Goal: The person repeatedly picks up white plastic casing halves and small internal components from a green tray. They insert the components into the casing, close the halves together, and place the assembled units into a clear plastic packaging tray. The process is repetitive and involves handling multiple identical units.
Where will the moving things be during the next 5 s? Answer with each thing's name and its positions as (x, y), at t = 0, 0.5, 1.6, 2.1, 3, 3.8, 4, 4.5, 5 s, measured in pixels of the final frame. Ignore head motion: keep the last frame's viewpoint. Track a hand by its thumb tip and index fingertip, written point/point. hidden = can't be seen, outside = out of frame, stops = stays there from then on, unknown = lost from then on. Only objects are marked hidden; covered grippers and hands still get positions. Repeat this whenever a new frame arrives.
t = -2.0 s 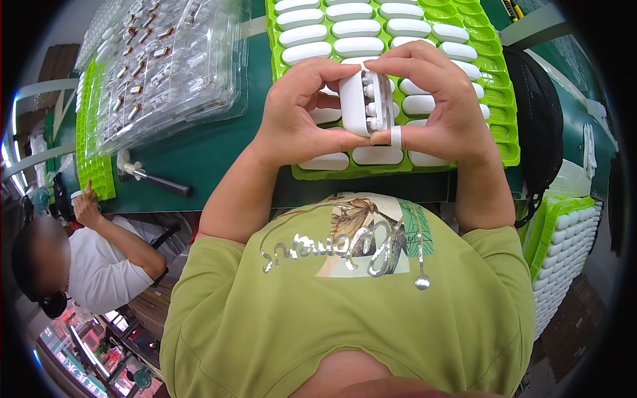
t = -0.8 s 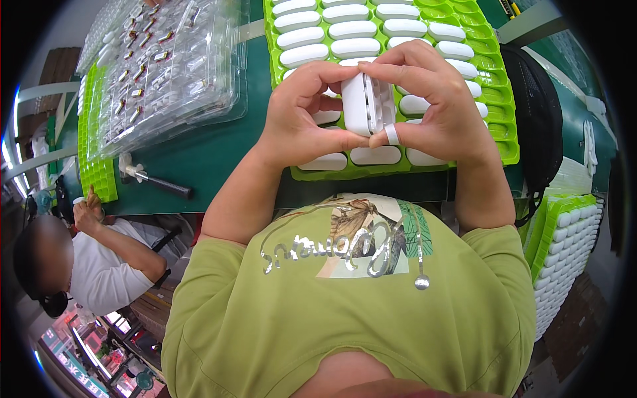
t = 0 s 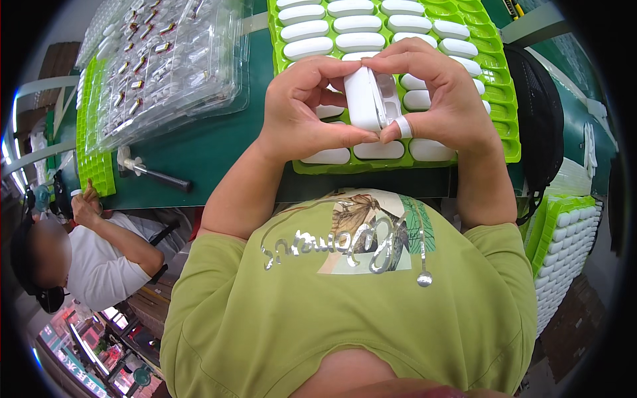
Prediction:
white earbud case shell: (362, 99) (358, 92) hidden hidden (352, 49) (360, 64) (361, 71) (357, 66) (356, 79)
white earbud case insert: (379, 99) hidden hidden hidden (356, 68) (359, 81) (362, 88) (360, 82) (355, 90)
left hand: (370, 138)/(359, 66) (371, 133)/(354, 54) unknown
right hand: (385, 126)/(369, 69) (378, 113)/(363, 65) unknown

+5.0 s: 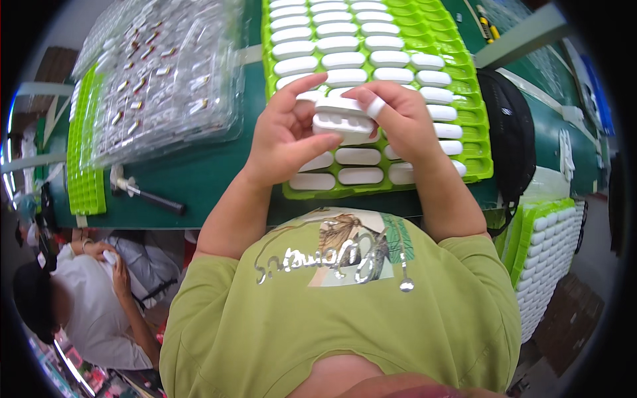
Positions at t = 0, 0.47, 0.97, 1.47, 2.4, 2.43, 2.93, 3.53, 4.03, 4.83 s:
white earbud case shell: (343, 112) (420, 37) (424, 47) stops
white earbud case shell: hidden hidden hidden outside (226, 27) (229, 30) (278, 79) (309, 93) (236, 87) (283, 110)
white earbud case insert: hidden hidden (195, 33) (195, 33) (195, 33) (195, 33) (195, 33) (195, 33) (197, 33) (315, 70)
left hand: (336, 136)/(323, 76) (335, 124)/(320, 78) (339, 111)/(337, 90) outside outside outside (277, 62)/(267, 64) (325, 123)/(313, 54) (279, 110)/(255, 60) (278, 132)/(310, 76)
right hand: (357, 99)/(345, 97) (427, 46)/(429, 32) (434, 53)/(431, 44) (399, 119)/(397, 113) (409, 128)/(406, 125) (409, 127)/(406, 124) (349, 108)/(346, 70) (325, 45)/(306, 43) (223, 18)/(210, 18) (329, 93)/(326, 54)

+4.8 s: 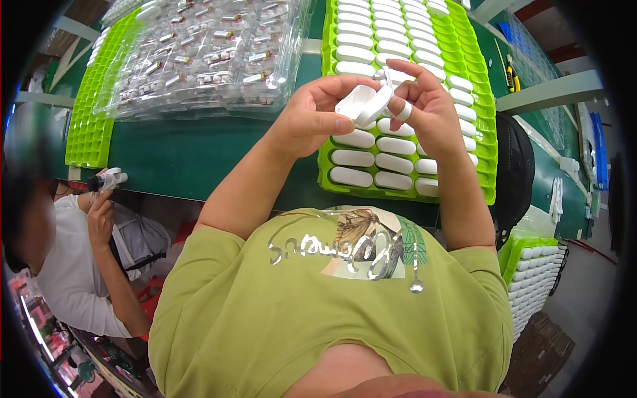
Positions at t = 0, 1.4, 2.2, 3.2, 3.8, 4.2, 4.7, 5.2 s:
white earbud case shell: (362, 105) (373, 124) (377, 135) (378, 131) (379, 134) (381, 140) (383, 138) (383, 145)
white earbud case insert: (387, 80) (389, 124) (394, 137) (394, 132) (395, 134) (396, 142) (395, 140) hidden
left hand: (347, 123)/(372, 83) (374, 154)/(377, 101) (369, 165)/(378, 113) (373, 162)/(378, 109) (369, 165)/(378, 112) (371, 169)/(381, 116) (373, 170)/(382, 115) (379, 175)/(381, 121)
right hand: (388, 102)/(386, 67) (390, 147)/(391, 101) (394, 165)/(393, 114) (392, 158)/(395, 109) (396, 155)/(396, 111) (397, 162)/(392, 117) (394, 159)/(387, 114) (395, 159)/(386, 119)

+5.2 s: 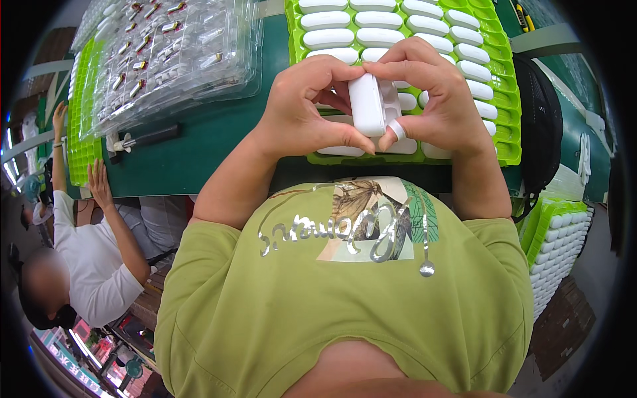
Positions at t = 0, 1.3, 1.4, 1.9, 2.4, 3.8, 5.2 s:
white earbud case shell: (366, 104) hidden hidden outside (347, 37) (351, 111) (360, 143)
white earbud case insert: hidden hidden hidden hidden (348, 54) hidden (358, 159)
left hand: (371, 141)/(363, 74) outside outside outside (342, 72)/(288, 8) (332, 117)/(352, 93) (349, 162)/(352, 139)

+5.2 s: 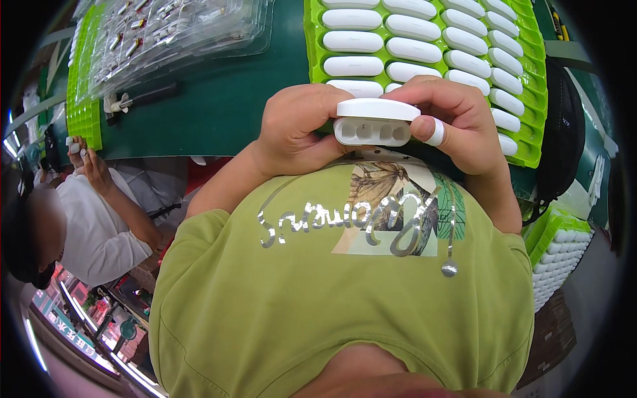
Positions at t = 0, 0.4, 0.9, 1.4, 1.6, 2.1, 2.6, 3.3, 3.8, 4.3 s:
white earbud case shell: (376, 114) (373, 103) (362, 103) (508, 8) outside stops
left hand: (361, 134)/(367, 109) (365, 136)/(366, 107) (361, 126)/(358, 101) (365, 117)/(364, 105) (358, 112)/(360, 102) (347, 85)/(344, 72) outside unknown
right hand: (412, 123)/(387, 101) (409, 112)/(386, 93) (398, 109)/(380, 86) (507, 18)/(511, 5) (509, 4)/outside (504, 28)/(494, 1) (484, 37)/(480, 19) (482, 46)/(478, 30) (480, 36)/(472, 18) outside

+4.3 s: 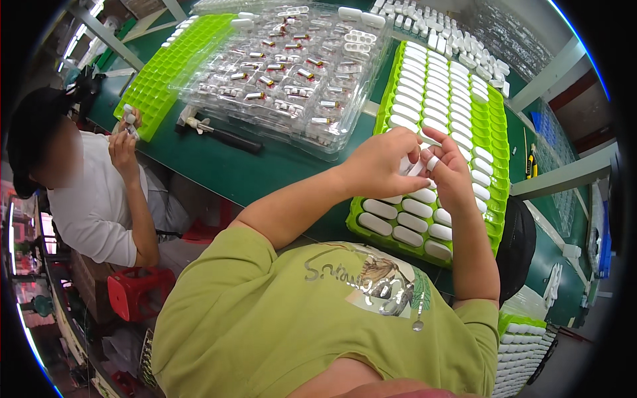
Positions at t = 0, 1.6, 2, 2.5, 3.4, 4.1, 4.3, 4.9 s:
white earbud case shell: (416, 163) (399, 164) (400, 179) (397, 180) (405, 183) (405, 185) (406, 187) (410, 190)
white earbud case insert: (357, 48) (419, 144) (426, 173) (414, 184) (423, 185) (417, 189) (418, 190) (420, 194)
left hand: (417, 185)/(416, 156) (385, 184)/(408, 145) (385, 196)/(412, 164) (393, 204)/(405, 163) (398, 210)/(412, 164) (397, 211)/(413, 168) stops
right hand: (425, 155)/(422, 131) (426, 143)/(420, 131) (418, 193)/(432, 153) (408, 205)/(421, 164) (415, 208)/(430, 166) (411, 209)/(424, 170) (414, 209)/(424, 172) (410, 216)/(422, 172)

